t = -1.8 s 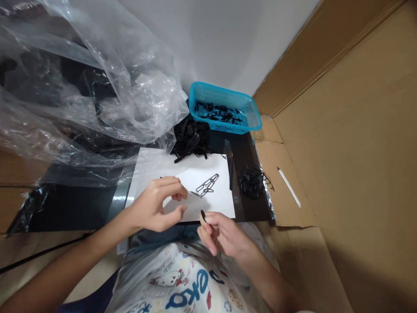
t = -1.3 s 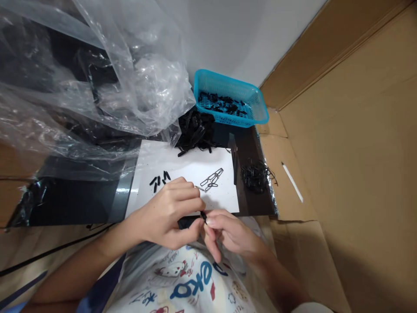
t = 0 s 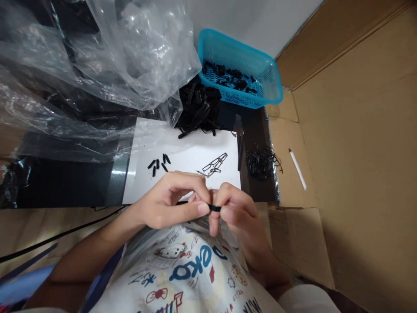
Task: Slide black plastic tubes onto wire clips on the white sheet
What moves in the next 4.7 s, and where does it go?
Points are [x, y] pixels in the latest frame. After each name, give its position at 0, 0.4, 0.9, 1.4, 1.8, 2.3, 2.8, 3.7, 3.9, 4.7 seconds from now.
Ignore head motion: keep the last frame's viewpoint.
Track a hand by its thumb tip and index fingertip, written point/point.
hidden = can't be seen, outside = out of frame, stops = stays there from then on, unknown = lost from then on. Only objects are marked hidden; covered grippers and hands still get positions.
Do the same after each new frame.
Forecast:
left hand: [213, 206]/[205, 216] [207, 210]/[212, 214] [207, 211]/[216, 209] [212, 212]/[217, 194] [213, 199]/[219, 195] [218, 202]/[218, 211] [215, 202]/[217, 209] [208, 197]/[219, 203] [208, 199]/[221, 204] [205, 195]/[212, 200]
right hand: [217, 207]/[217, 217] [218, 218]/[221, 227] [223, 221]/[218, 221] [224, 212]/[220, 217] [223, 210]/[220, 219] [223, 207]/[223, 213] [218, 200]/[220, 209] [223, 205]/[220, 212] [219, 207]/[219, 213] [215, 205]/[214, 210]

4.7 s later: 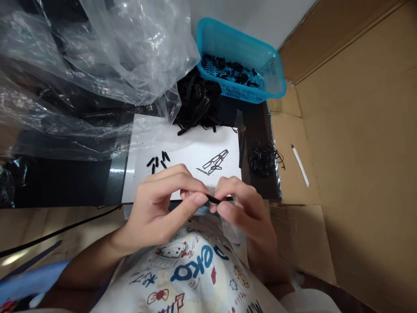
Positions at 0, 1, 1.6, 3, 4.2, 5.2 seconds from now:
wire clip with black plastic tube: [214, 200] [191, 187] [194, 182] [191, 195] [192, 199] [196, 201]
left hand: [205, 193]/[212, 199] [183, 186]/[190, 184] [188, 178]/[194, 186] [197, 197]/[187, 198] [193, 201]/[191, 210] [191, 207]/[193, 218]
right hand: [215, 203]/[215, 209] [200, 189]/[208, 198] [196, 176]/[204, 191] [193, 189]/[199, 189] [204, 190]/[207, 193] [196, 206]/[198, 203]

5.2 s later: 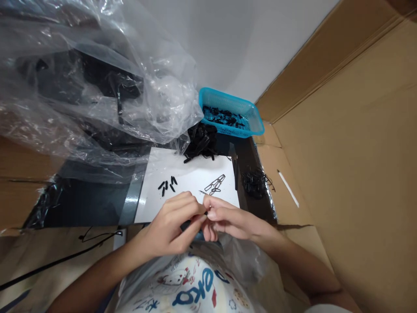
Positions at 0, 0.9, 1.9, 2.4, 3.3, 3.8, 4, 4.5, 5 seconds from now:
wire clip with black plastic tube: [206, 212] [206, 215] [210, 207] [208, 206] [203, 203] [200, 212] [200, 214] [197, 218] [197, 219]
left hand: [203, 216]/[205, 225] [202, 217]/[207, 221] [205, 203]/[208, 208] [205, 203]/[205, 211] [198, 202]/[198, 208] [196, 214]/[197, 221] [196, 211]/[196, 220] [194, 218]/[194, 224] [193, 221]/[194, 225]
right hand: [206, 215]/[206, 216] [203, 221]/[205, 228] [210, 214]/[213, 221] [210, 211]/[216, 220] [203, 212]/[206, 215] [202, 222]/[205, 227] [201, 224]/[203, 227] [200, 228]/[203, 237] [199, 230]/[200, 234]

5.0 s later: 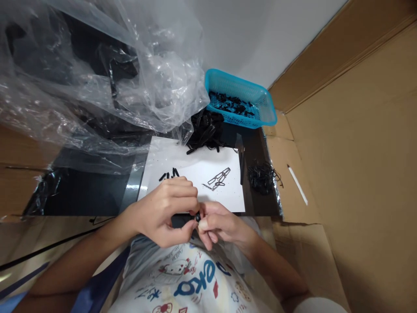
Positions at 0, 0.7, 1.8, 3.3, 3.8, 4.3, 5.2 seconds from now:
wire clip with black plastic tube: [198, 217] [199, 213] [196, 215] [199, 197] [201, 198] stops
right hand: [200, 228]/[200, 231] [199, 223]/[199, 228] [199, 224]/[201, 235] [204, 205]/[209, 209] unknown

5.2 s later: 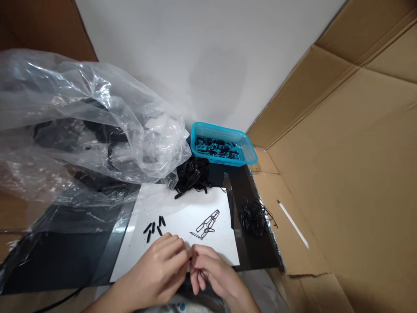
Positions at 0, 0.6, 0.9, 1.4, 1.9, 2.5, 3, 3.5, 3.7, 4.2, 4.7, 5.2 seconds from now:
wire clip with black plastic tube: [190, 258] [188, 247] [191, 248] [196, 251] [204, 255] [198, 260] [188, 257] [189, 259] [188, 260] [188, 263] [193, 257] [195, 251]
left hand: [184, 259]/[188, 268] [184, 262]/[182, 273] [186, 255]/[191, 263] [188, 259]/[191, 268] [185, 255]/[189, 260] [189, 262]/[194, 270] [179, 259]/[188, 264] [182, 260]/[192, 267] [180, 253]/[186, 265] [180, 262]/[188, 270] [183, 260]/[191, 258] [190, 264]/[185, 274]
right hand: [190, 261]/[190, 268] [195, 258]/[193, 264] [192, 257]/[193, 261] [193, 264]/[197, 269] [201, 268]/[205, 276] [198, 276]/[192, 288] [194, 260]/[188, 261] [194, 259]/[188, 274] [195, 261]/[192, 274] [197, 264]/[197, 280] [193, 263]/[195, 271] [194, 261]/[197, 269]

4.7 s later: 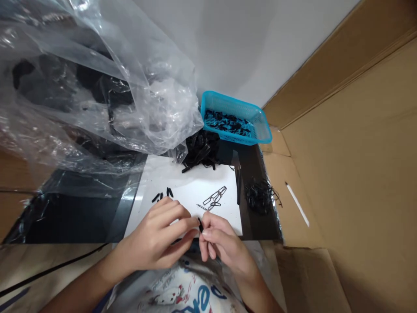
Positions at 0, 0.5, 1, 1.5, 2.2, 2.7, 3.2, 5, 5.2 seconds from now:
wire clip with black plastic tube: [200, 225] [202, 220] [198, 215] [200, 216] [206, 225] [203, 226] [220, 199] hidden hidden
left hand: [191, 228]/[200, 226] [197, 231]/[192, 239] [193, 221]/[200, 224] [193, 219]/[197, 227] [191, 219]/[202, 210] [195, 226]/[199, 232] [187, 206]/[189, 215] unknown
right hand: [200, 231]/[202, 237] [200, 228]/[203, 235] [199, 226]/[201, 228] [199, 224]/[200, 227] [210, 233]/[211, 241] [210, 230]/[206, 227] [224, 198]/[223, 203] [196, 207]/[194, 205] [191, 216]/[187, 207]

